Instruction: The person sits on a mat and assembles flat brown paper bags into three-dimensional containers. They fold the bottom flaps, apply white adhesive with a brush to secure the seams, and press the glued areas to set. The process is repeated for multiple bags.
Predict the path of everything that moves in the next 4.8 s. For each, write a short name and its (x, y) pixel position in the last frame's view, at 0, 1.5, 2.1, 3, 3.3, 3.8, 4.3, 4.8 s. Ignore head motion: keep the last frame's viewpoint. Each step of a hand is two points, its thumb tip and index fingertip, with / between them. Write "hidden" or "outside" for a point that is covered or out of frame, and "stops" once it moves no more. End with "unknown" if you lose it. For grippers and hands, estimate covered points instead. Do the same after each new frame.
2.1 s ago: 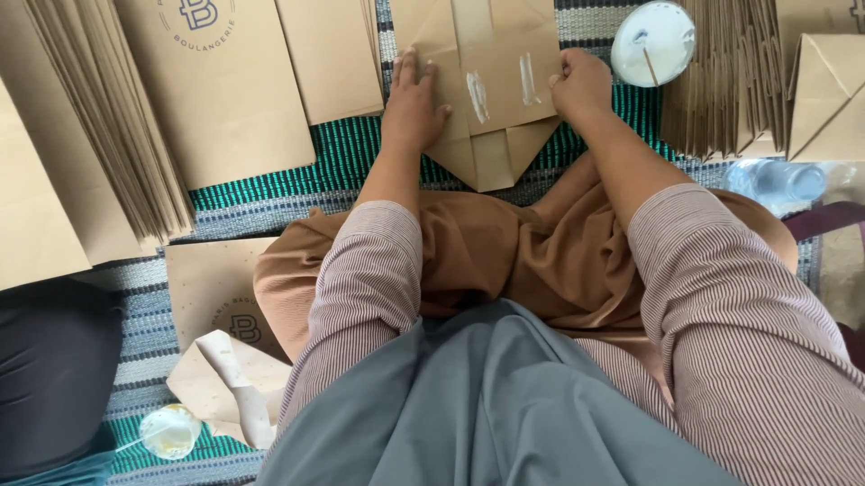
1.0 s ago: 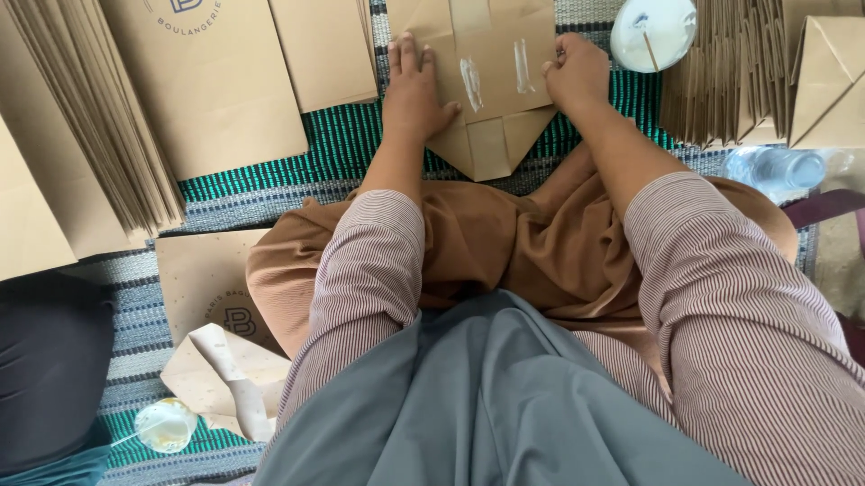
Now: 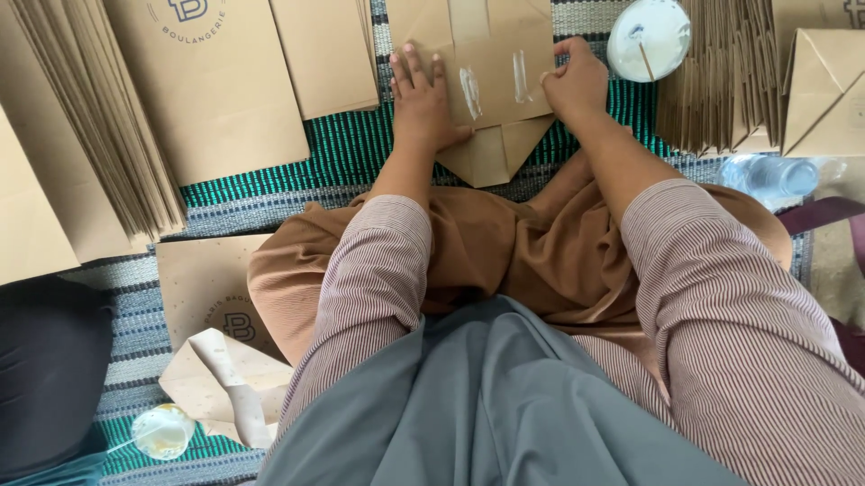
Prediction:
left hand: (472, 131)/(434, 53) (472, 132)/(435, 51) (470, 130)/(435, 53) (473, 139)/(442, 53) (474, 131)/(441, 54) (473, 133)/(454, 53) (472, 133)/(453, 54) (466, 138)/(475, 55)
right hand: (549, 74)/(554, 55) (553, 78)/(558, 57) (545, 77)/(555, 58) (552, 70)/(558, 53) (550, 69)/(558, 51) (547, 57)/(552, 55) (516, 72)/(511, 63) (485, 101)/(512, 54)

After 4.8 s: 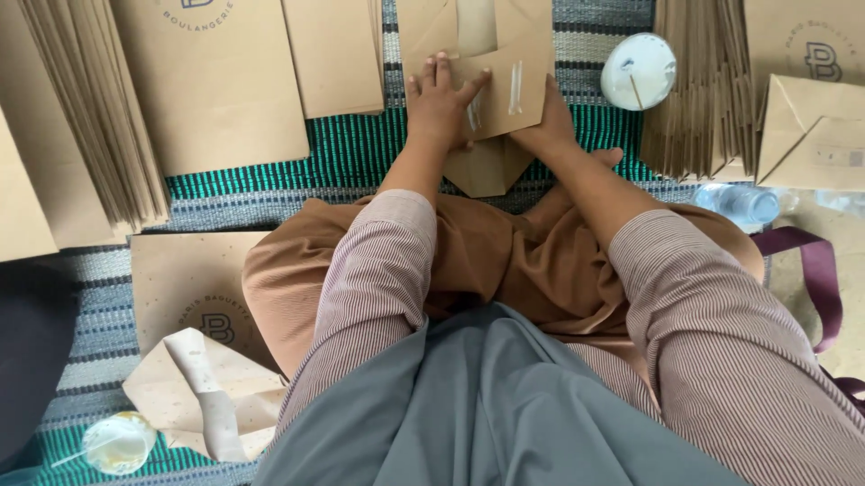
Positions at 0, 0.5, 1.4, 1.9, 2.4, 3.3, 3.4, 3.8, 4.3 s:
left hand: (471, 145)/(486, 67) (468, 148)/(486, 66) (468, 148)/(492, 74) (499, 114)/(496, 83) (524, 105)/(545, 82) (550, 104)/(540, 64) (548, 113)/(533, 94) (553, 100)/(541, 59) (445, 88)/(454, 54)
right hand: (493, 110)/(520, 69) (506, 106)/(520, 83) (566, 105)/(571, 84) (556, 113)/(562, 84) (557, 117)/(561, 86) (559, 117)/(559, 87) (568, 110)/(571, 80) (562, 88)/(565, 76) (553, 68)/(546, 45)

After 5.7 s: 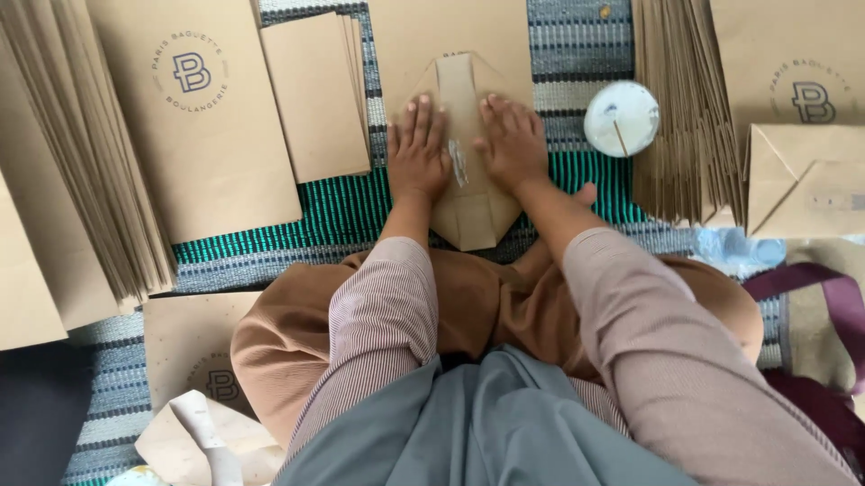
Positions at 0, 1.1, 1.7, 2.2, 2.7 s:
left hand: (444, 149)/(444, 109) (448, 135)/(438, 97) (458, 163)/(442, 121) (457, 197)/(441, 120) (452, 201)/(441, 117)
right hand: (473, 140)/(483, 102) (506, 111)/(502, 88) (461, 179)/(487, 114) stops

